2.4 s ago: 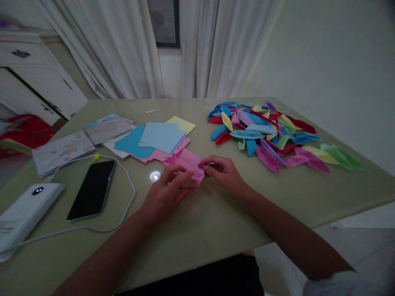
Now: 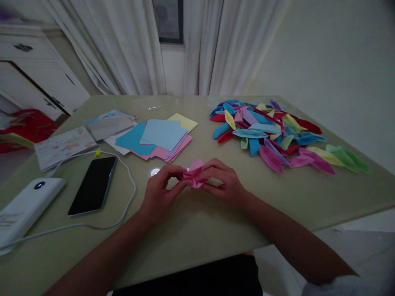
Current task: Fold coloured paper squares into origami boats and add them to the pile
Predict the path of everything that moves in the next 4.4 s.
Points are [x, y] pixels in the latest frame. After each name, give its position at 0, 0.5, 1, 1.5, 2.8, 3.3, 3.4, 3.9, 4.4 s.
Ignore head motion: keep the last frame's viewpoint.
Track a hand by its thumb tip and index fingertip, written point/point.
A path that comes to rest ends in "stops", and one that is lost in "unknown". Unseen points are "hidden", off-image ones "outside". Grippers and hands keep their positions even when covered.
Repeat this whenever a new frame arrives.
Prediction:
left hand: [190, 181]/[185, 172] [193, 188]/[190, 174] [189, 178]/[190, 169] [189, 177]/[189, 174] [186, 180]/[187, 175] [192, 179]/[188, 171] [192, 178]/[190, 173] [191, 175]/[193, 174] [192, 178]/[193, 174]
right hand: [198, 186]/[196, 182] [199, 188]/[191, 182] [200, 183]/[195, 178] [203, 175]/[200, 173] [200, 184]/[198, 182] [198, 180]/[198, 178] [199, 179]/[199, 177] [199, 180]/[198, 177] [196, 182]/[195, 179]

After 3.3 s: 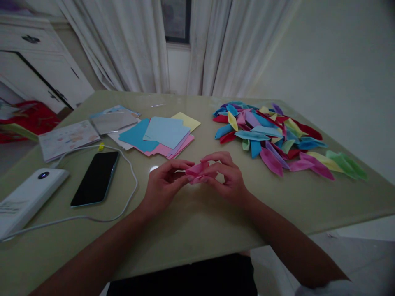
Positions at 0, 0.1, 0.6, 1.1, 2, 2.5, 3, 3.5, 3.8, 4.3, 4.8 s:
pink origami paper: [198, 172] [198, 172] [198, 177] [198, 180] [205, 179] [206, 182] [201, 188] [205, 193] [207, 195] [202, 166] [199, 161]
left hand: [194, 177]/[190, 169] [194, 176]/[192, 171] [194, 173]/[195, 172] [194, 176]/[195, 172] [199, 182]/[198, 170] [197, 179]/[192, 169] [191, 171]/[188, 171] [197, 175]/[198, 178] [202, 181]/[201, 178] [192, 168]/[187, 163] [190, 167]/[181, 157]
right hand: [200, 178]/[200, 176] [201, 176]/[201, 175] [201, 177]/[200, 175] [198, 180]/[198, 177] [201, 172]/[204, 172] [202, 173]/[205, 170] [200, 176]/[206, 173] [201, 170]/[203, 170] [202, 167]/[204, 168] [216, 152]/[219, 153] [216, 150]/[219, 154]

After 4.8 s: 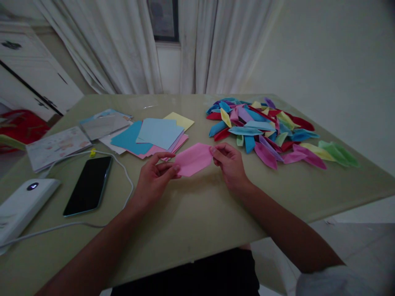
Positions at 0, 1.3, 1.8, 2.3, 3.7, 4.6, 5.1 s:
pink origami paper: [193, 160] [183, 156] [186, 155] [188, 156] [188, 160] stops
left hand: [184, 167]/[175, 157] [167, 156]/[166, 155] [174, 164]/[171, 158] [178, 166]/[181, 165] [183, 173]/[181, 159] [184, 175]/[181, 164] [179, 169]/[177, 172]
right hand: [209, 148]/[213, 151] [203, 158]/[209, 154] [206, 153]/[208, 151] [204, 158]/[205, 152] [201, 158]/[205, 167] [204, 158]/[204, 161] [203, 160]/[203, 160]

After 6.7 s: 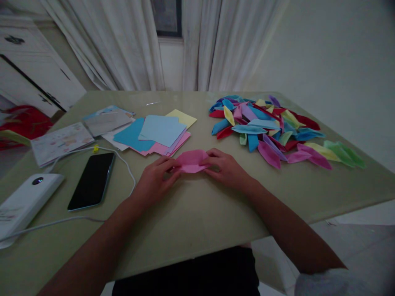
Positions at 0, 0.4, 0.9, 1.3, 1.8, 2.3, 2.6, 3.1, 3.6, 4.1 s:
left hand: [181, 170]/[182, 167] [176, 169]/[181, 168] [176, 166]/[179, 169] [175, 165]/[180, 165] [176, 164]/[179, 165] [179, 166]/[180, 166] [178, 165]/[180, 168] [179, 164]/[179, 167] [182, 166]/[170, 157] [182, 165]/[180, 161]
right hand: [204, 169]/[198, 166] [204, 166]/[200, 163] [205, 162]/[199, 161] [204, 164]/[199, 162] [205, 161]/[201, 161] [205, 161]/[203, 163] [206, 161]/[201, 163] [206, 158]/[206, 163] [206, 156]/[206, 160] [202, 162]/[202, 162]

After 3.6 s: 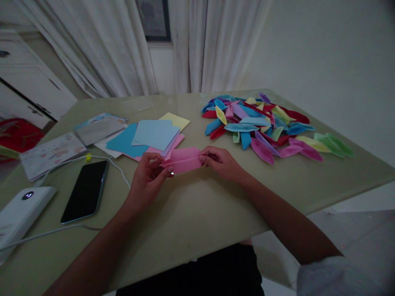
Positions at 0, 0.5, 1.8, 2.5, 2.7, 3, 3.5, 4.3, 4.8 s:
left hand: [176, 169]/[164, 161] [176, 168]/[174, 163] [174, 168]/[165, 150] [170, 165]/[173, 161] [170, 164]/[174, 160] [171, 164]/[176, 165] [175, 166]/[174, 163] [178, 169]/[174, 164] [174, 165]/[173, 165]
right hand: [200, 157]/[200, 161] [197, 163]/[197, 163] [203, 169]/[193, 165] [199, 160]/[197, 151] [200, 158]/[200, 157] [200, 156]/[198, 159] [197, 160]/[196, 160] [196, 161]/[195, 159] [197, 158]/[196, 156]

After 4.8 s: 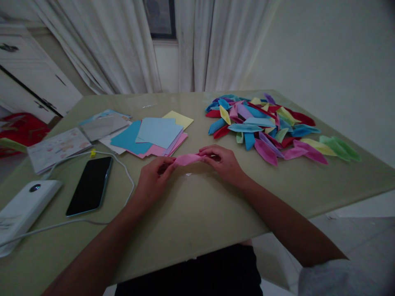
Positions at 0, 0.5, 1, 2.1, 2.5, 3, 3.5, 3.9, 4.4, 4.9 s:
pink origami paper: [188, 160] [189, 159] [189, 159] [188, 161] [188, 164] [188, 162] [187, 161] [189, 162] [191, 168] [199, 169]
left hand: [177, 164]/[176, 163] [177, 162]/[178, 164] [178, 162]/[178, 163] [177, 164]/[178, 163] [178, 167]/[181, 168] [177, 167]/[180, 166] [174, 165]/[177, 164] [176, 165]/[174, 157] [180, 171]/[181, 169] [194, 174]/[196, 174]
right hand: [200, 158]/[199, 156] [200, 156]/[201, 159] [200, 158]/[200, 160] [198, 163]/[195, 163] [200, 161]/[197, 162] [200, 163]/[197, 162] [200, 161]/[199, 162] [204, 155]/[203, 154] [202, 162]/[198, 150] [201, 157]/[194, 166]

